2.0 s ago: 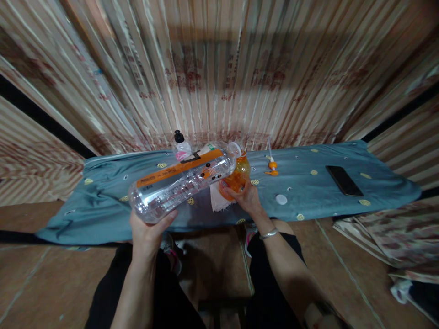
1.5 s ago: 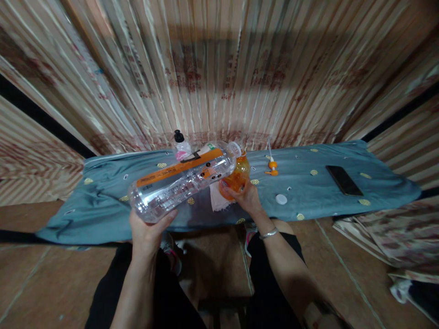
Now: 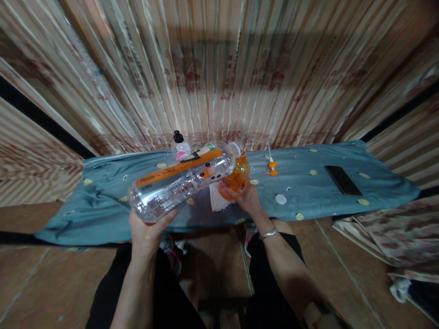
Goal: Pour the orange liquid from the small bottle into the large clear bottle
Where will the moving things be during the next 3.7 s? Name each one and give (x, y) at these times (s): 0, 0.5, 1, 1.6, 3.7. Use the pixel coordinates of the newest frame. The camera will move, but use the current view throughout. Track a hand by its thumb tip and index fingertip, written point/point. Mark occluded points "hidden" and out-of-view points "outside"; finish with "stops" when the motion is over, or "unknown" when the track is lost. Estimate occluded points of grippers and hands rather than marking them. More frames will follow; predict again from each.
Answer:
left hand: (176, 208)/(158, 191) (176, 209)/(156, 191) (176, 207)/(157, 188) (176, 202)/(157, 180) unknown

